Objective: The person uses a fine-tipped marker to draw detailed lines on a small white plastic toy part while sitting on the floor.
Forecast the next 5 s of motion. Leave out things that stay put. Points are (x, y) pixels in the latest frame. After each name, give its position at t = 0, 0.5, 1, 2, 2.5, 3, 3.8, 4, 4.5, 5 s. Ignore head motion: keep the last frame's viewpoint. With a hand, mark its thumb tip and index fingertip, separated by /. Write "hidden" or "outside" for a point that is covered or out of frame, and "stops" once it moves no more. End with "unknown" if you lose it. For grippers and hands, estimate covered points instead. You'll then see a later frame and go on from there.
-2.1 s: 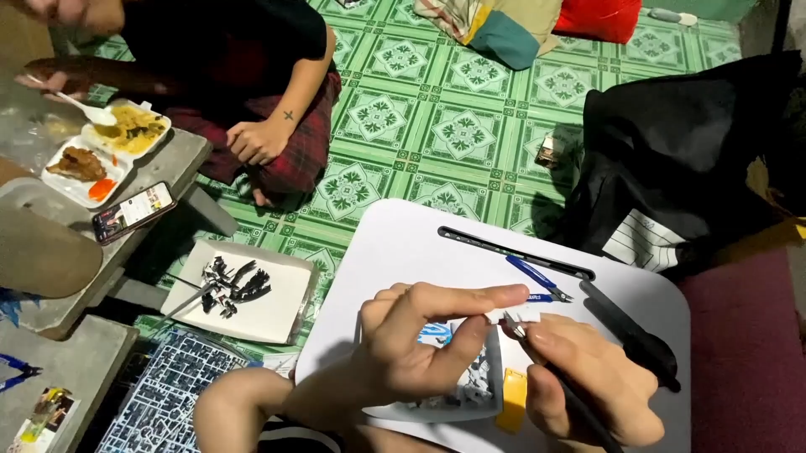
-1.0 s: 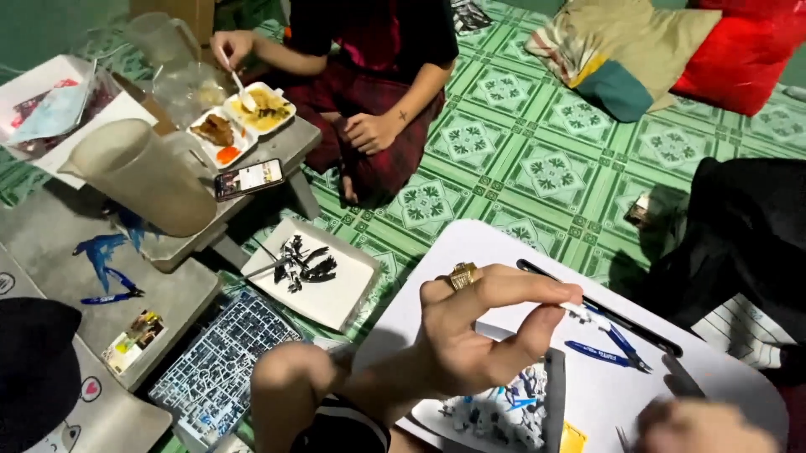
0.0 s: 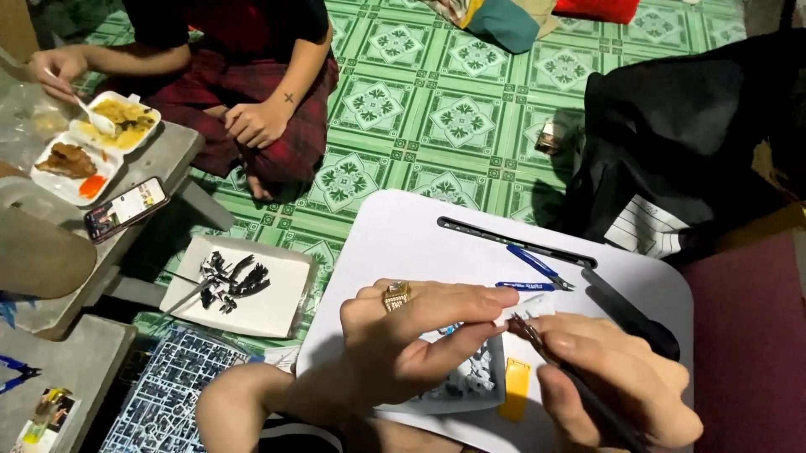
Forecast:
small white plastic model part: (524, 310) (517, 307) (513, 307) (520, 293) (489, 316) (522, 307) (528, 312) (518, 301) (519, 313) (517, 311)
black pen-shaped tool with a fine metal tip: (574, 381) (573, 385) (569, 383) hidden hidden (641, 371) (617, 369) (635, 393) (595, 394) (581, 390)
left hand: (498, 330)/(487, 307) (497, 329)/(485, 309) (496, 332)/(483, 308) (490, 315)/(486, 300) (481, 322)/(469, 319) (494, 323)/(490, 313) (533, 330)/(532, 300) (512, 319)/(514, 289) (510, 338)/(512, 304) (510, 344)/(509, 306)
right hand: (540, 371)/(560, 335) (529, 368)/(544, 331) (529, 364)/(541, 332) (531, 439)/(516, 445) (499, 452)/(477, 436) (553, 330)/(573, 294) (542, 314)/(551, 293) (585, 331)/(600, 291) (555, 370)/(580, 335) (535, 362)/(558, 344)

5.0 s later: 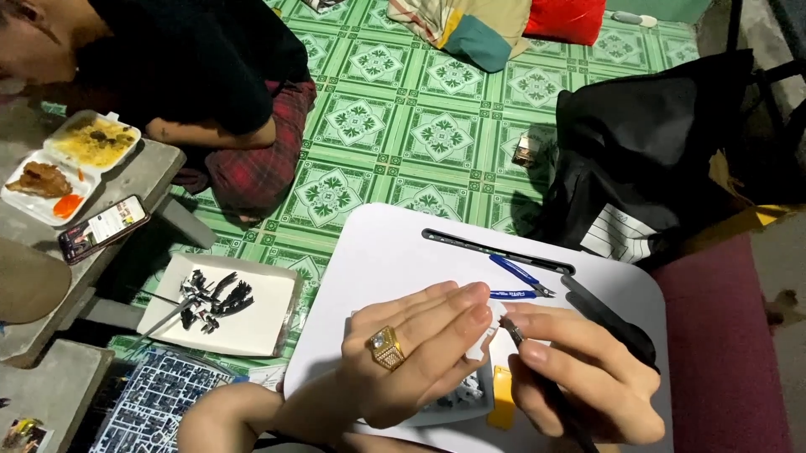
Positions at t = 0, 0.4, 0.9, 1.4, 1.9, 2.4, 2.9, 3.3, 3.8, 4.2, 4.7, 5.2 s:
small white plastic model part: (492, 316) (481, 336) (493, 324) (491, 326) (489, 326) (489, 327) (487, 320) (486, 319) (485, 320) (489, 326) (489, 336) (515, 321)
black pen-shaped tool with a fine metal tip: (554, 390) (579, 376) (588, 392) (577, 396) (575, 397) (575, 398) (571, 395) (569, 393) (572, 396) (573, 403) (574, 402) (615, 372)
left hand: (487, 348)/(484, 312) (486, 347)/(482, 308) (488, 338)/(485, 311) (488, 335)/(483, 312) (486, 335)/(485, 312) (488, 335)/(485, 310) (490, 336)/(484, 308) (488, 333)/(481, 307) (489, 336)/(481, 306) (480, 337)/(485, 304) (481, 343)/(494, 308) (487, 338)/(504, 329)
right hand: (512, 365)/(531, 347) (545, 335)/(567, 316) (548, 367)/(548, 336) (536, 373)/(543, 340) (532, 369)/(538, 339) (530, 371)/(531, 340) (531, 370)/(535, 338) (527, 365)/(533, 335) (525, 366)/(529, 335) (529, 377)/(533, 347) (525, 379)/(531, 351) (537, 346)/(554, 312)

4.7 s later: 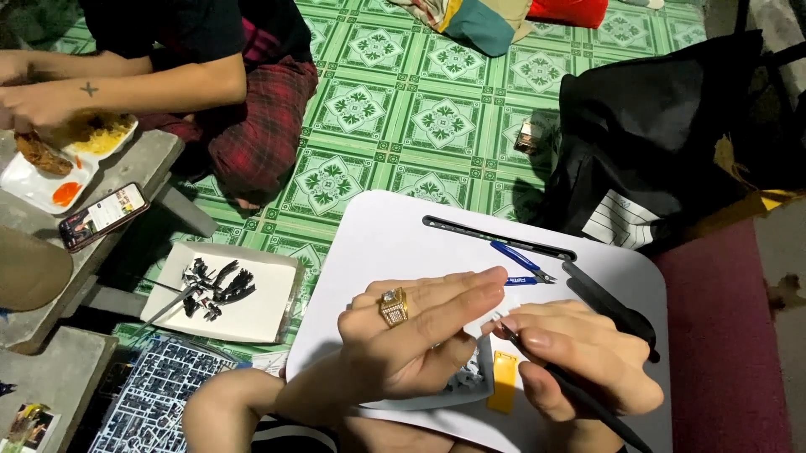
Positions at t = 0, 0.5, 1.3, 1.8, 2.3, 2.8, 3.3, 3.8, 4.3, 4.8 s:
small white plastic model part: (489, 322) (516, 307) (520, 314) (514, 318) (507, 310) (504, 323) (501, 320) stops
black pen-shaped tool with a fine metal tip: (574, 388) (616, 357) (622, 358) (607, 361) (621, 376) (603, 393) (589, 387) (588, 389) (582, 384) (581, 383)
left hand: (481, 329)/(494, 293) (487, 325)/(504, 315) (506, 333)/(499, 308) (507, 336)/(496, 308) (492, 341)/(482, 317) (504, 339)/(484, 321) (498, 341)/(483, 324) (498, 342)/(485, 325) (492, 338)/(483, 322) (490, 335)/(482, 320)
right hand: (525, 365)/(532, 337) (537, 333)/(555, 298) (549, 327)/(587, 323) (540, 336)/(572, 327) (617, 365)/(622, 316) (572, 374)/(568, 337) (542, 361)/(555, 330) (538, 359)/(547, 329) (531, 353)/(542, 326) (527, 353)/(540, 325)

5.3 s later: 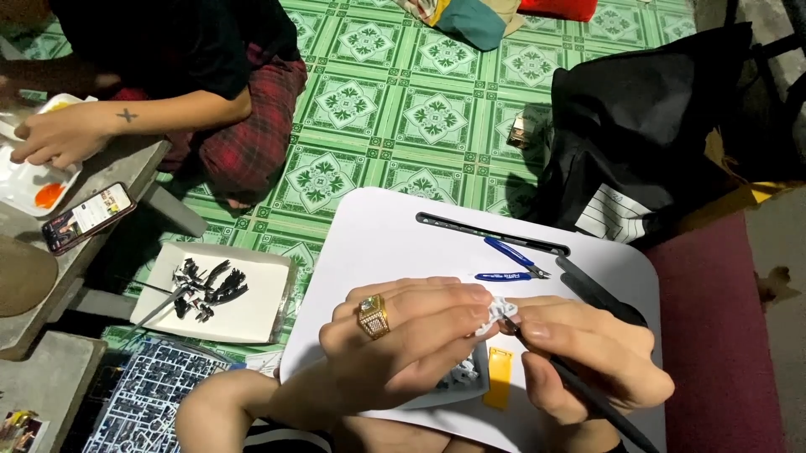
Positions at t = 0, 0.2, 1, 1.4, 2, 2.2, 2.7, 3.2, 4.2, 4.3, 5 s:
left hand: (485, 338)/(477, 324) (489, 340)/(484, 327) (485, 330)/(482, 315) (485, 329)/(480, 314) (486, 329)/(479, 314) (486, 328)/(483, 315) (490, 324)/(478, 315) (487, 322)/(479, 313) stops

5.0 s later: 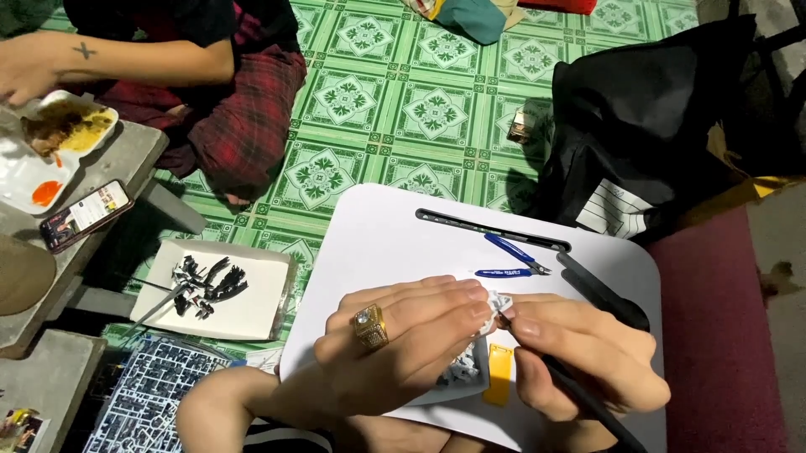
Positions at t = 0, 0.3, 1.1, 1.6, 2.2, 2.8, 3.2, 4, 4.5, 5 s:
small white plastic model part: (495, 307) (492, 303) (501, 311) (502, 312) (509, 318) (510, 315) (505, 320) (506, 325) (506, 322) (506, 318)
black pen-shaped tool with a fine metal tip: (570, 385) (567, 384) (577, 395) (578, 394) (625, 379) (606, 366) (602, 378) (579, 405) (573, 398) (570, 398)
left hand: (486, 327)/(480, 316) (479, 325)/(477, 313) (478, 334)/(480, 315) (479, 335)/(481, 317) (482, 340)/(483, 322) (490, 342)/(494, 319) (497, 344)/(492, 314) stops
right hand: (518, 351)/(529, 326) (512, 345)/(523, 320) (520, 355)/(521, 331) (523, 362)/(520, 331) (587, 360)/(576, 316) (531, 349)/(557, 329) (530, 347)/(557, 341) (539, 389)/(541, 353) (542, 394)/(531, 351) (533, 380)/(525, 344)

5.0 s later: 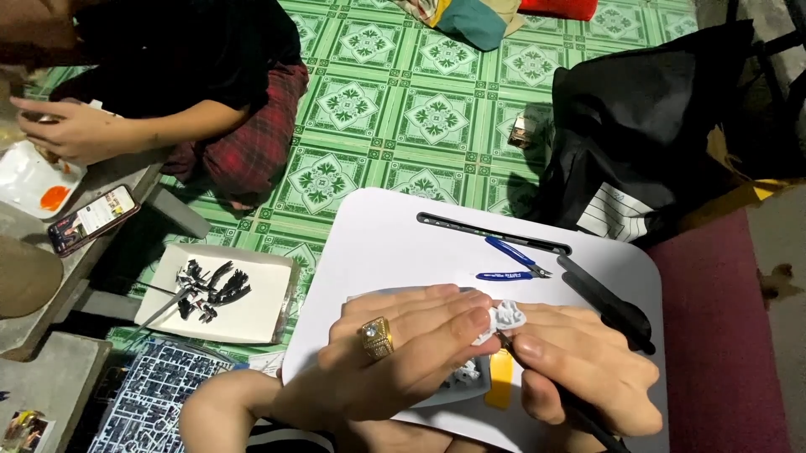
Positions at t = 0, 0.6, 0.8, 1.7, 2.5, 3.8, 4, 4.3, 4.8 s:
black pen-shaped tool with a fine metal tip: (567, 396) (570, 398) (570, 399) (585, 400) (578, 390) (582, 386) (583, 378) (598, 382) (605, 369)
left hand: (495, 350)/(480, 323) (493, 347)/(481, 320) (493, 349)/(483, 319) (486, 340)/(476, 326) (487, 336)/(474, 317) (483, 340)/(478, 325) (484, 341)/(480, 324) (487, 345)/(481, 324) (484, 347)/(460, 320)
right hand: (530, 379)/(522, 344) (535, 375)/(520, 348) (531, 372)/(519, 349) (537, 372)/(529, 345) (530, 364)/(521, 334) (532, 367)/(520, 341) (534, 368)/(521, 338) (579, 393)/(542, 355) (567, 356)/(568, 319)

